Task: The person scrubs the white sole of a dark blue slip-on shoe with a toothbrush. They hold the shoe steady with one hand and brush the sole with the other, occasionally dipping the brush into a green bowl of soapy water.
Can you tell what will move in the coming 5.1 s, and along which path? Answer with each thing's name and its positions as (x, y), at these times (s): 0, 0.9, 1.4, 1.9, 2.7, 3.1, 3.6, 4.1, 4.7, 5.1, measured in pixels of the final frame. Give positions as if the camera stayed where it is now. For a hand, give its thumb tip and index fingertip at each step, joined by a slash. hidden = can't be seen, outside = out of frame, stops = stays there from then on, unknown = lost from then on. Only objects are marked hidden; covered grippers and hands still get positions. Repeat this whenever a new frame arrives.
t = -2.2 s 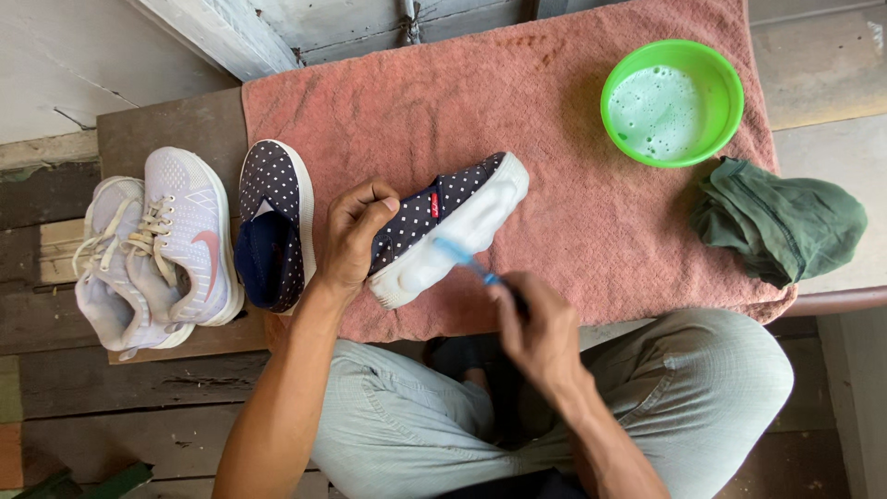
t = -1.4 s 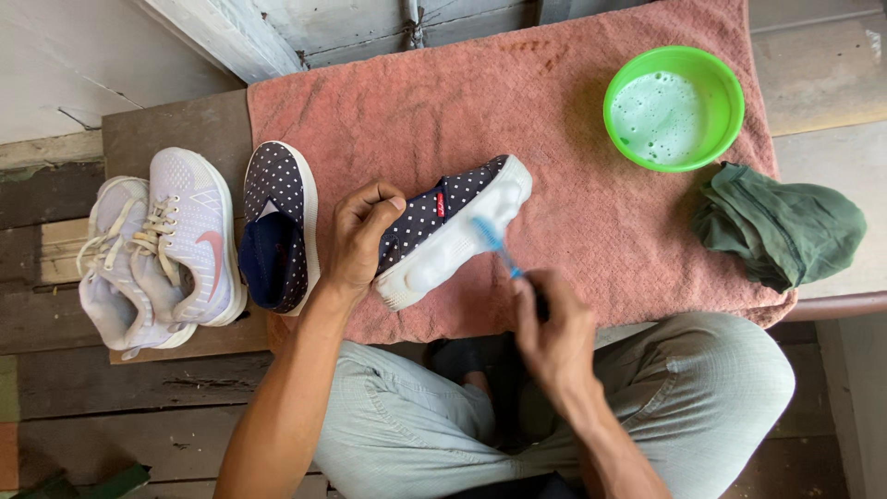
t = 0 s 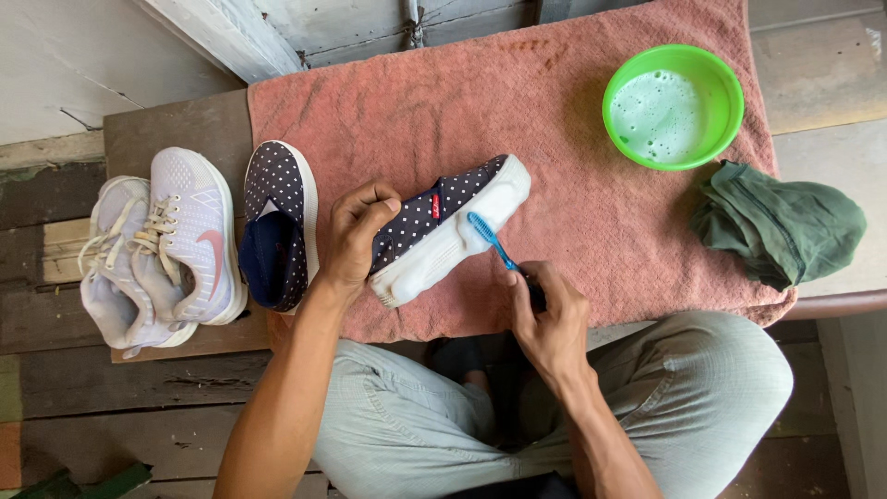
blue toothbrush: (507, 261) (511, 261) (499, 270) (493, 273) (575, 203) (524, 231) (532, 217) (542, 215) (518, 236) (529, 220)
left hand: (395, 203)/(399, 214) (395, 199)/(397, 212) (395, 199)/(397, 212) (397, 197)/(399, 210) (389, 200)/(390, 211) (385, 205)/(384, 215) (380, 200)/(379, 206) (381, 203)/(383, 210) (408, 202)/(404, 222) (408, 201)/(403, 224)
right hand: (510, 275)/(513, 273) (515, 282)/(512, 272) (507, 289)/(507, 280) (501, 291)/(500, 282) (585, 223)/(577, 222) (530, 249)/(529, 244) (539, 236)/(533, 231) (549, 231)/(544, 227) (532, 248)/(529, 247) (537, 239)/(527, 239)

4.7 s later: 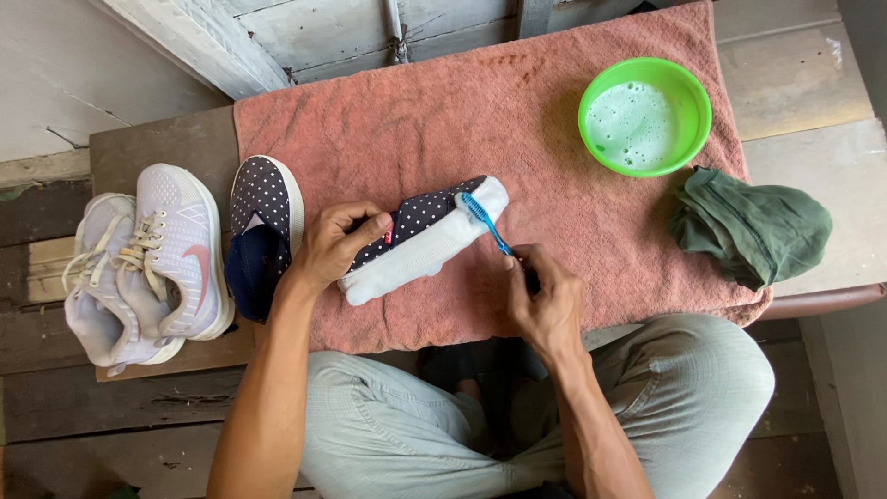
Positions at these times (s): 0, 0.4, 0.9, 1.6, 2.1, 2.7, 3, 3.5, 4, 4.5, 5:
blue toothbrush: (500, 244) (511, 228) (503, 244) (527, 222) (523, 229) (521, 226) (523, 225) (508, 239) (509, 236) (494, 249) (510, 241)
right hand: (514, 255)/(511, 254) (519, 246)/(509, 246) (505, 259)/(504, 250) (535, 236)/(527, 236) (531, 244)/(527, 245) (527, 241)/(525, 242) (530, 242)/(528, 243) (515, 254)/(513, 257) (518, 254)/(514, 253) (499, 264)/(500, 261) (518, 256)/(517, 255)

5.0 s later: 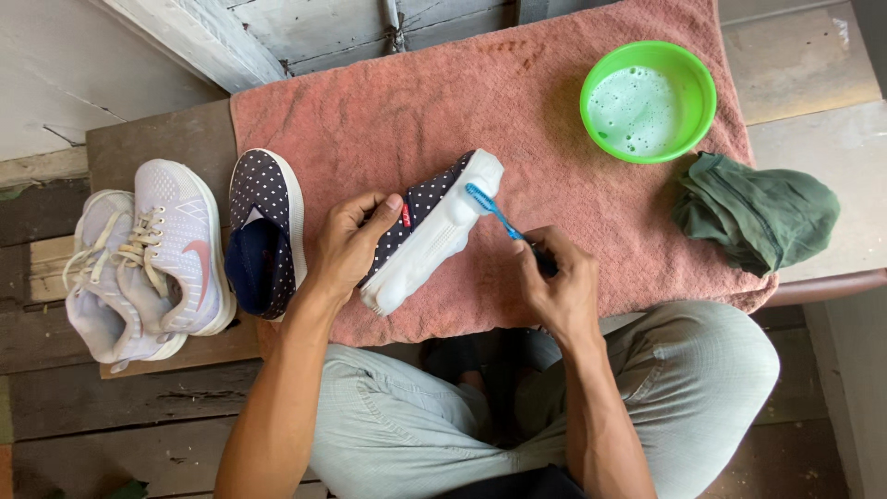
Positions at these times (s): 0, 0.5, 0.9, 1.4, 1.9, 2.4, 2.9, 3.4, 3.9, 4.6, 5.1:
navy polka-dot slip-on shoe: (427, 229) (434, 219) (430, 220) (431, 223) (437, 227) (443, 211) (432, 205) (434, 210) (442, 221) stops
blue toothbrush: (511, 230) (537, 199) (515, 222) (518, 224) (510, 244) (526, 210) (502, 233) (523, 181) (519, 199) (531, 169) (521, 192)
left hand: (397, 197)/(400, 221) (416, 181)/(419, 207) (406, 180)/(412, 203) (404, 184)/(415, 203) (412, 191)/(423, 208) (407, 195)/(422, 212) (395, 176)/(413, 184) (430, 195)/(443, 187) (432, 202)/(446, 191) (442, 205)/(448, 221) (430, 203)/(443, 204)
right hand: (519, 245)/(518, 244) (547, 216)/(537, 220) (524, 237)/(520, 241) (525, 238)/(521, 239) (516, 257)/(517, 253) (539, 216)/(539, 216) (522, 236)/(524, 232) (537, 190)/(541, 182) (535, 203)/(535, 201) (546, 177)/(548, 178) (534, 195)/(532, 198)

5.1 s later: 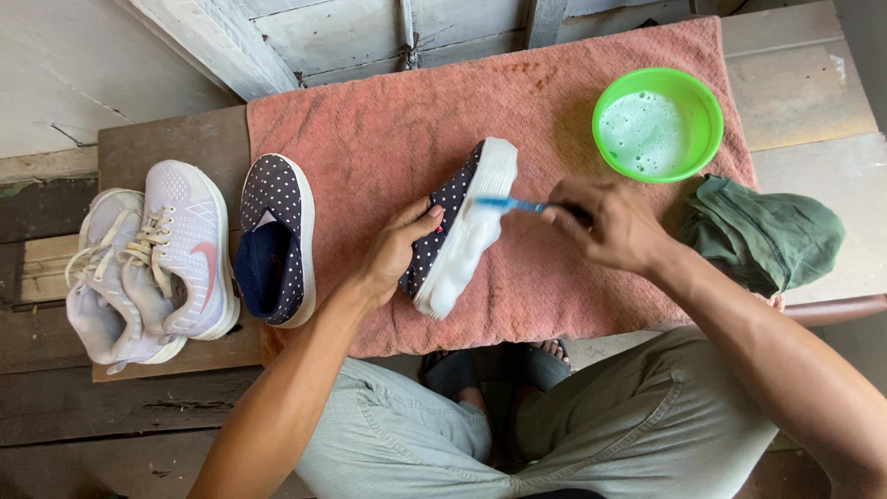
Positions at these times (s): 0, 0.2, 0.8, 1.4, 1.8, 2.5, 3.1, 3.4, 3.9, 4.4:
blue toothbrush: (535, 207) (531, 214) (525, 221) (523, 239) (514, 260) (536, 204) (519, 238) (519, 241) (531, 211) (535, 200)
left hand: (448, 212)/(459, 214) (448, 220)/(461, 211) (438, 226)/(446, 223) (445, 228)/(439, 233) (445, 228)/(439, 233) (445, 227)/(439, 238) (444, 229)/(438, 240) (443, 229)/(437, 237) (445, 228)/(441, 239) (443, 227)/(447, 230)
right hand: (549, 209)/(546, 213) (548, 220)/(546, 219) (543, 228)/(541, 228) (542, 244)/(540, 244) (537, 263)/(538, 257) (551, 226)/(547, 221) (543, 244)/(541, 244) (539, 246)/(540, 249) (553, 221)/(551, 217) (557, 213)/(558, 206)

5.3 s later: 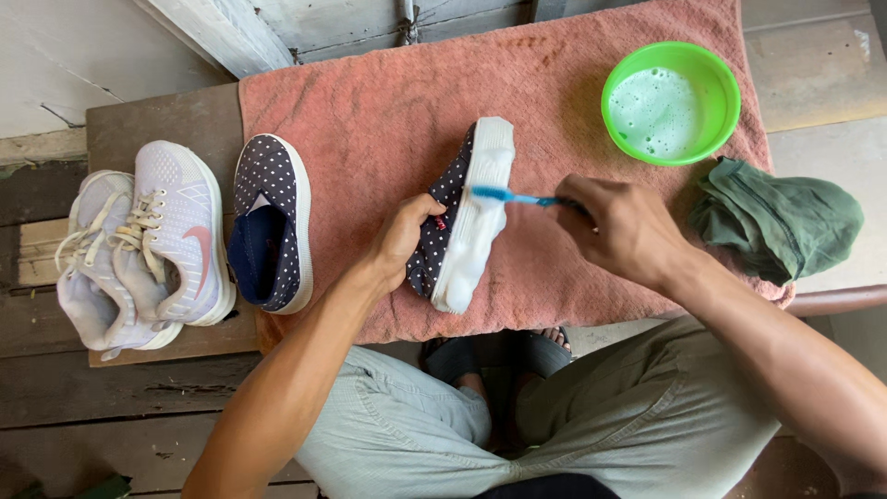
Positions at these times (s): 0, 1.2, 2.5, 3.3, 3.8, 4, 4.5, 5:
blue toothbrush: (535, 200) (522, 235) (541, 203) (532, 205) (530, 214) (522, 234) (534, 207) (509, 273)
right hand: (560, 218)/(558, 207) (544, 240)/(543, 241) (562, 216)/(559, 211) (555, 218)/(555, 214) (555, 225)/(553, 224) (548, 241)/(546, 242) (559, 218)/(560, 215) (526, 275)/(529, 277)

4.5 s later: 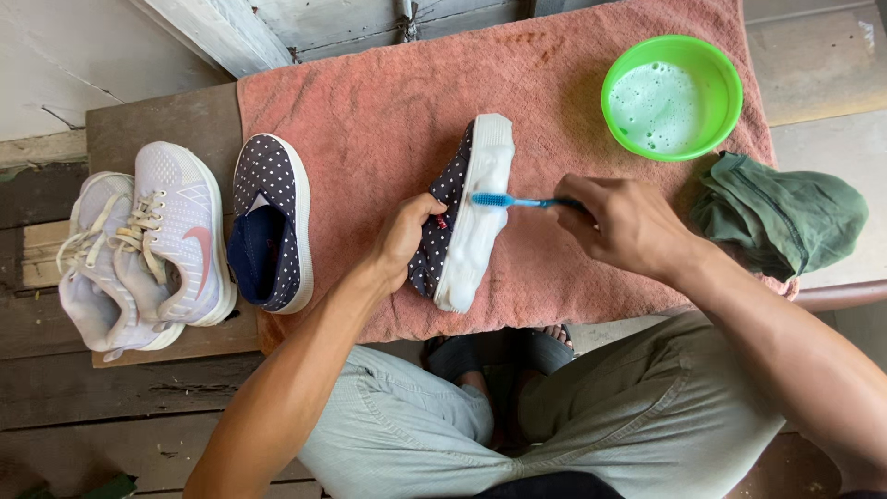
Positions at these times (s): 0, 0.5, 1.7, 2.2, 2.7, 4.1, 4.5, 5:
navy polka-dot slip-on shoe: (462, 213) (462, 213) (462, 191) (459, 189) (459, 188) (459, 189) (459, 187) (460, 195)
blue toothbrush: (534, 202) (508, 270) (514, 269) (518, 263) (526, 248) (522, 268) (522, 266) (532, 232)
left hand: (441, 210)/(443, 213) (443, 209)/(452, 209) (438, 191)/(443, 192) (431, 188)/(431, 191) (434, 188)/(436, 192) (435, 188)/(437, 191) (434, 190)/(437, 192) (437, 196)/(440, 201)
right hand: (558, 213)/(559, 210) (526, 272)/(528, 274) (538, 273)/(527, 260) (541, 264)/(538, 263) (553, 250)/(556, 241) (549, 267)/(544, 256) (546, 266)/(555, 266) (556, 240)/(549, 229)

